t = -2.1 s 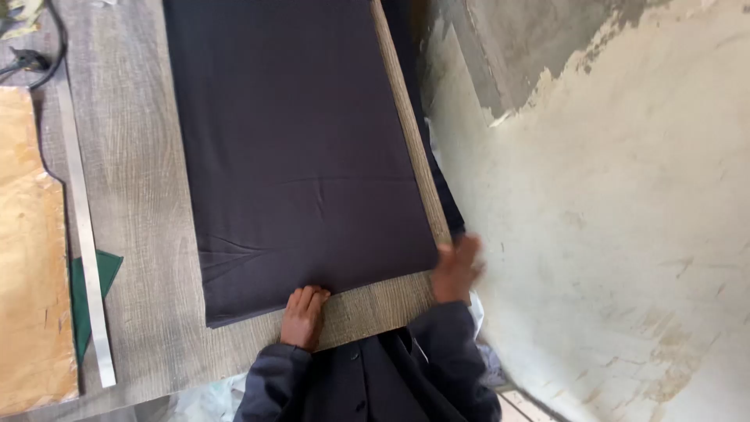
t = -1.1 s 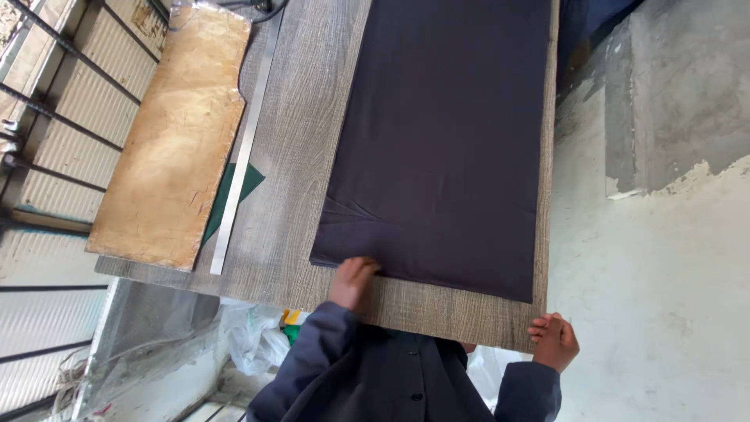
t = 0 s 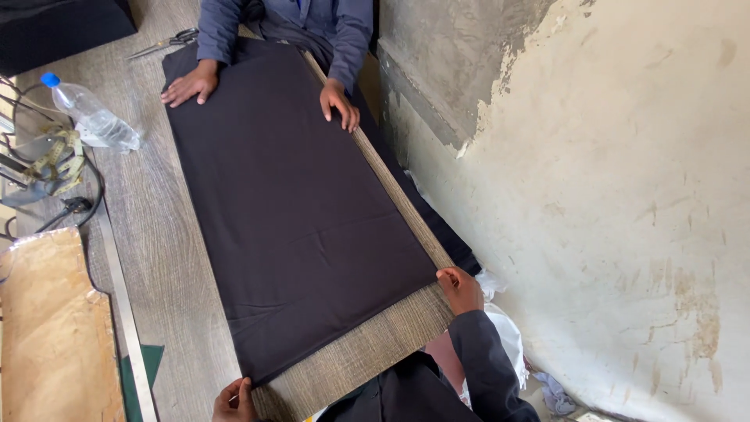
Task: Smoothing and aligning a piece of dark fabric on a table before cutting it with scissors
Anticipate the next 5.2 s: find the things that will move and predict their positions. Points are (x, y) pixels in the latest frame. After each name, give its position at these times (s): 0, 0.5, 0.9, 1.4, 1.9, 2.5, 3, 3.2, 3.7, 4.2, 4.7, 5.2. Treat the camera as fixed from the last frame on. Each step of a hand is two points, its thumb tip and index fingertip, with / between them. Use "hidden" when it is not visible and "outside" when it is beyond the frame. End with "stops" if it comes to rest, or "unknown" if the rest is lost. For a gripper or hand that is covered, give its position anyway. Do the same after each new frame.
right hand: (440, 274)/(439, 276) (435, 270)/(435, 272) (432, 265)/(430, 259) (429, 261)/(428, 266) (429, 258)/(430, 263) (431, 263)/(427, 262) (431, 264)/(429, 262) (431, 265)/(430, 261) (431, 266)/(430, 260) (432, 266)/(431, 266) (436, 267)/(432, 266) (434, 275)/(430, 271)

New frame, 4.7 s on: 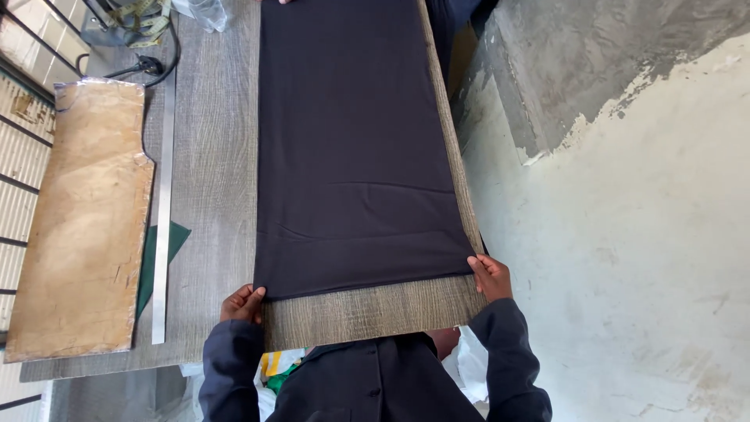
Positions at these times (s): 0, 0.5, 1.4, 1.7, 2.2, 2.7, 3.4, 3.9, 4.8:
left hand: (263, 290)/(266, 294) (263, 289)/(266, 295) (265, 291)/(267, 296) (265, 291)/(269, 296) (265, 293)/(268, 296) (266, 299)/(267, 300) (268, 300)/(263, 308) (271, 298)/(256, 300) (215, 316)/(205, 319)
right hand: (472, 260)/(468, 258) (468, 267)/(465, 261) (468, 264)/(467, 261) (468, 265)/(467, 260) (470, 266)/(467, 261) (471, 264)/(468, 260) (469, 262)/(467, 259) (466, 259)/(479, 251) (251, 332)/(233, 300)

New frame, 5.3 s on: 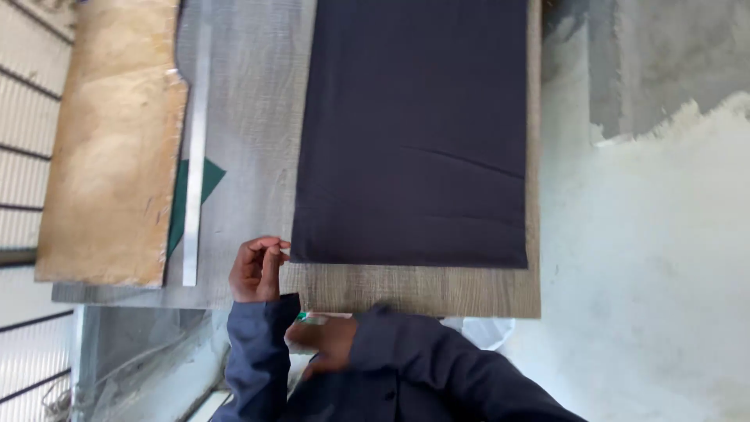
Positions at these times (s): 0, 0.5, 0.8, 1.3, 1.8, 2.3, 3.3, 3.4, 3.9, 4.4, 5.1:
dark navy fabric: (420, 82) (420, 82) (420, 82) (420, 82) (420, 82) (420, 82) (420, 82) (420, 82) (420, 82) (420, 82) (439, 97)
left hand: (272, 246)/(274, 242) (321, 260)/(327, 254) (314, 237)/(319, 228) (399, 249)/(379, 211) (497, 341)/(509, 300) (527, 261)/(524, 228) (560, 287)/(551, 277) (556, 282)/(550, 277) (561, 292)/(553, 291) (382, 257)/(388, 261) (314, 267)/(325, 278)
right hand: (309, 375)/(288, 332) (294, 252)/(296, 229) (330, 220)/(336, 196) (569, 337)/(589, 344) (535, 291)/(532, 293) (551, 284)/(536, 288) (569, 289)/(554, 286) (569, 288)/(554, 286) (566, 283)/(546, 285) (557, 287)/(544, 288) (559, 289)/(544, 293)

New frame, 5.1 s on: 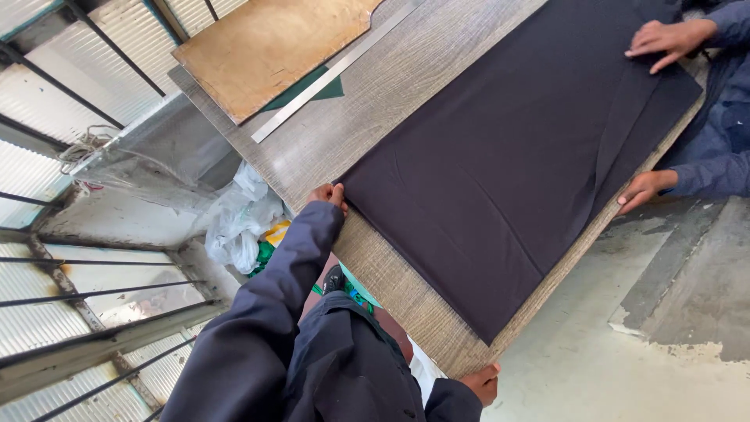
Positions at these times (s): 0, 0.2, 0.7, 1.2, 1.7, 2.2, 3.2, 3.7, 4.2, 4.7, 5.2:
dark navy fabric: (521, 158) (513, 160) (507, 158) (507, 158) (522, 148) (526, 149) (518, 154) (522, 154) (527, 163) (534, 160) (537, 164)
left hand: (340, 184)/(340, 198) (335, 187)/(338, 199) (378, 177)/(376, 166) (421, 201)/(397, 168) (536, 306)/(551, 272) (540, 307)/(560, 273) (538, 306)/(552, 275) (541, 308)/(554, 276) (539, 303)/(555, 282) (539, 306)/(560, 289) (533, 311)/(557, 292)
right hand: (498, 366)/(481, 366) (497, 361)/(482, 361) (498, 356)/(483, 356) (501, 364)/(481, 359) (562, 266)/(559, 261) (566, 248)/(566, 253) (570, 248)/(563, 256) (553, 277)/(550, 298) (539, 297)/(533, 313) (523, 318)/(513, 320) (510, 336)/(499, 338)

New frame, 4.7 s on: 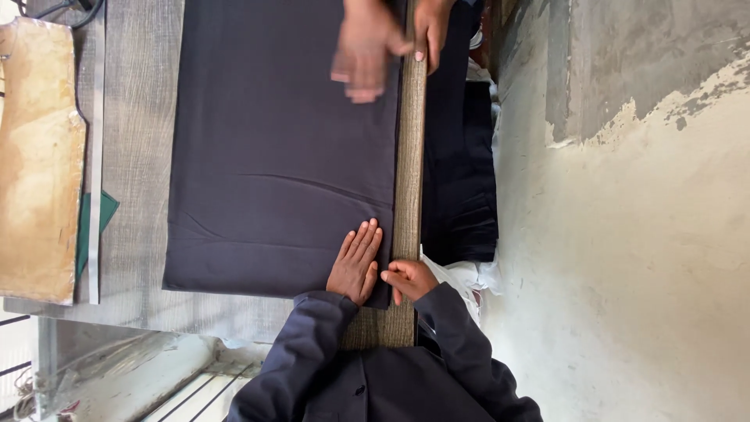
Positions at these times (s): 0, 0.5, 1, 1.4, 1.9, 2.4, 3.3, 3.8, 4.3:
left hand: (376, 261)/(382, 230) (386, 262)/(387, 231) (401, 270)/(404, 239) (423, 299)/(433, 278) (425, 392)/(438, 379) (393, 321)/(388, 308) (386, 330)/(384, 326) (343, 327)/(344, 291) (200, 292)/(184, 279)
right hand: (383, 274)/(383, 280) (382, 302)/(382, 306) (322, 254)/(338, 226) (420, 183)/(439, 166) (388, 283)/(389, 258) (406, 305)/(402, 310) (413, 302)/(409, 300) (332, 273)/(345, 245) (367, 298)/(396, 272)

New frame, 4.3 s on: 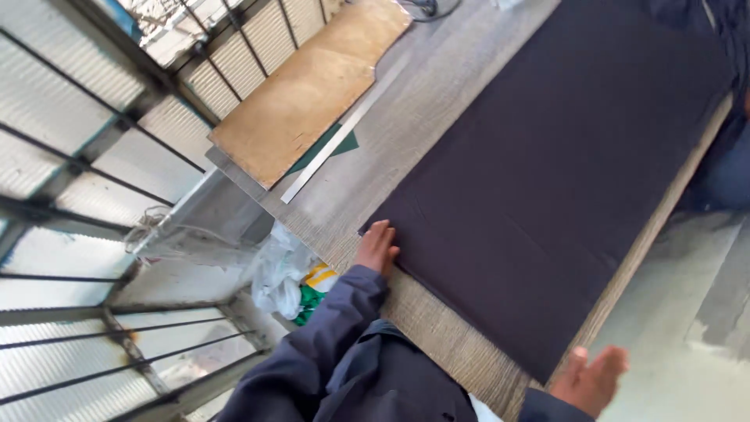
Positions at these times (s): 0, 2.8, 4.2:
dark navy fabric: (557, 182) (515, 180) (510, 193)
left hand: (396, 249)/(390, 230) (477, 311)/(478, 303) (346, 223)/(342, 228)
right hand: (579, 356)/(615, 352) (390, 411)/(393, 396) (531, 369)/(525, 372)

